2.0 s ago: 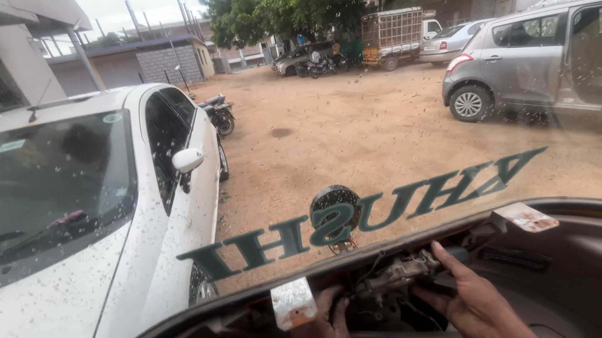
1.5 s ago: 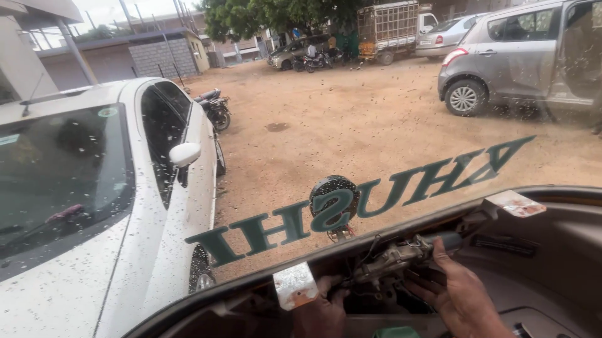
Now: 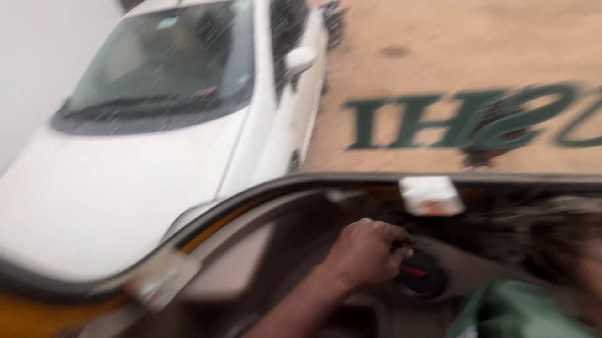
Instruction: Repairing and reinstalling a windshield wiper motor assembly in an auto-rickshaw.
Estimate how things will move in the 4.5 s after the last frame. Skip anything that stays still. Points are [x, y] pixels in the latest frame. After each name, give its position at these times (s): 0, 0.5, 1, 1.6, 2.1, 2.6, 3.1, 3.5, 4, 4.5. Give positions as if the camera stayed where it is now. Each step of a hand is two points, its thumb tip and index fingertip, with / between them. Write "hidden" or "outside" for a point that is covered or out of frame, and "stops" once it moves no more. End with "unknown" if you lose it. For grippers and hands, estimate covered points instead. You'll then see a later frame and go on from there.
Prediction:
metal wiper motor assembly: [567, 214] hidden hidden [520, 202] [542, 201] [527, 204] [528, 204] [529, 205] [535, 203] [538, 204]
small brass nut: hidden hidden hidden hidden hidden hidden [472, 262] [446, 228] hidden hidden
left hand: [409, 251]/[408, 241] [297, 328]/[299, 320] [397, 268]/[394, 252] [469, 237]/[446, 202] [500, 211]/[485, 207] [474, 232]/[462, 226] [462, 245]/[446, 229] [444, 230]/[441, 226] [451, 227]/[444, 208] [462, 223]/[446, 210]

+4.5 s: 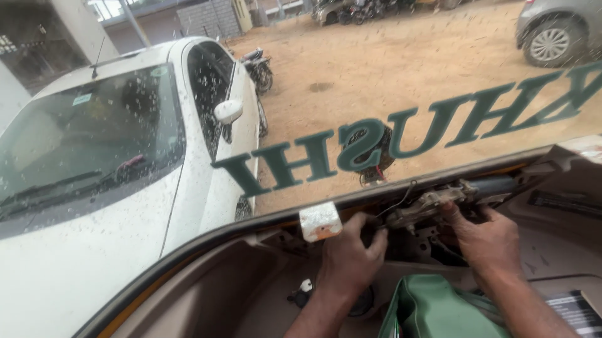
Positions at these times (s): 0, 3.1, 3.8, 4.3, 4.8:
metal wiper motor assembly: [442, 199] hidden [428, 246] [446, 241] [444, 218]
left hand: [384, 232]/[372, 222] [406, 234]/[386, 231] [413, 254]/[382, 237] [422, 262]/[394, 250] [424, 244]/[396, 234]

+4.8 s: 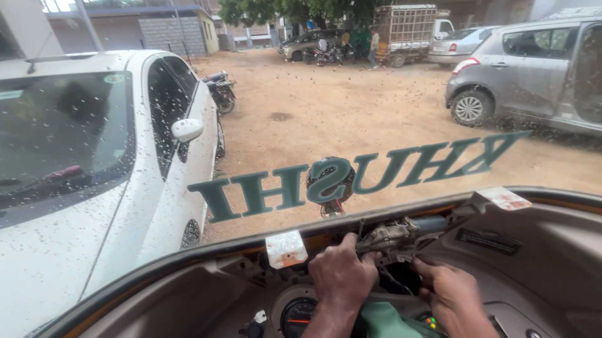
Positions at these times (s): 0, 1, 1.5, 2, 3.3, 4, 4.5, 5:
left hand: [378, 254]/[355, 245] [380, 262]/[354, 249] [383, 262]/[359, 253] [384, 262]/[359, 254] [376, 263]/[357, 257] [375, 262]/[355, 258] [371, 257]/[353, 254] [369, 257]/[352, 253]
right hand: [418, 262]/[420, 265] [417, 255]/[412, 257] [417, 258]/[419, 257] [421, 254]/[415, 259] [420, 251]/[410, 258] [417, 250]/[404, 257] [414, 254]/[406, 249] [413, 253]/[403, 246]

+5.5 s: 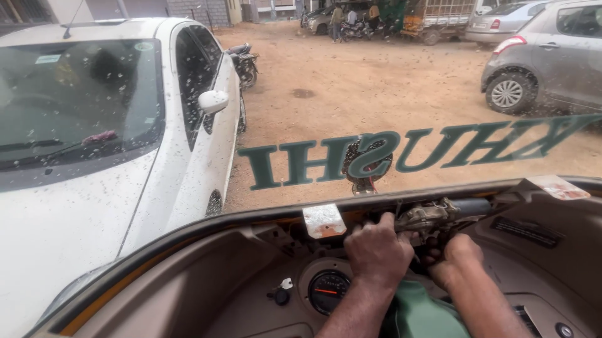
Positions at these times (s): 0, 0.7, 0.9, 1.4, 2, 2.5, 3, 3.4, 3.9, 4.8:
left hand: [407, 233]/[390, 230] [410, 232]/[390, 229] [400, 235]/[390, 230] [406, 234]/[392, 229] [409, 233]/[393, 227] [403, 226]/[375, 208] [366, 239]/[364, 232] [376, 252]/[376, 248] [377, 246]/[378, 247] [353, 258]/[358, 247]
right hand: [452, 233]/[440, 226] [453, 225]/[435, 226] [455, 231]/[441, 222] [456, 228]/[446, 227] [456, 229]/[449, 228] [428, 241]/[437, 233] [393, 253]/[392, 245] [401, 257]/[406, 249] [395, 266]/[406, 261] [373, 259]/[382, 251]

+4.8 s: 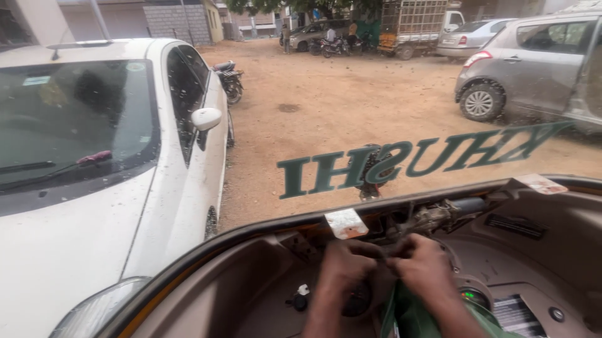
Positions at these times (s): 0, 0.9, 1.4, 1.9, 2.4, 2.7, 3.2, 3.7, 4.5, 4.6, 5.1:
metal wiper motor assembly: [432, 216] [431, 214] [433, 214] [434, 214] [433, 217] [436, 215] [435, 218] [440, 221] [444, 221] [443, 220] [438, 221]
left hand: [375, 264]/[378, 253] [369, 258]/[370, 249] [367, 257]/[363, 248] [366, 257]/[364, 242] [369, 260]/[370, 244] [373, 262]/[375, 245] [377, 264]/[377, 245] [376, 259]/[377, 252] [366, 251]/[368, 241] [365, 250]/[366, 240] [361, 252]/[362, 245]
right hand: [392, 263]/[400, 256] [382, 253]/[395, 251] [379, 247]/[388, 243] [384, 244]/[386, 239] [382, 247]/[383, 243] [383, 247]/[383, 246] [391, 246]/[385, 249] [392, 244]/[380, 248] [393, 249]/[380, 248] [398, 245]/[380, 252] [391, 249]/[382, 252]

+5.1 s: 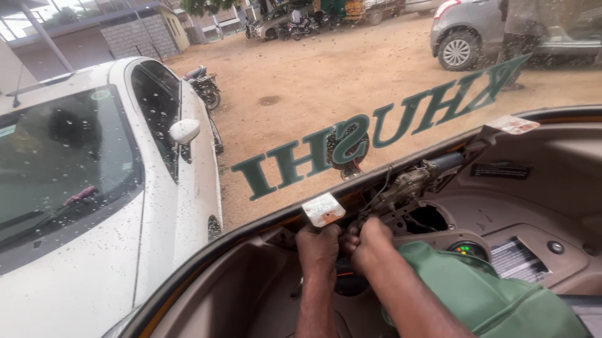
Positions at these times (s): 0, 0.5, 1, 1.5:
metal wiper motor assembly: [412, 181] [399, 176] [402, 177] [402, 182]
left hand: [337, 228]/[338, 220] [357, 218]/[366, 227] [355, 214]/[365, 220] [365, 220]/[358, 230]
right hand: [371, 218]/[361, 223] [388, 185]/[378, 170] [394, 199]/[389, 194] [406, 195]/[407, 187]

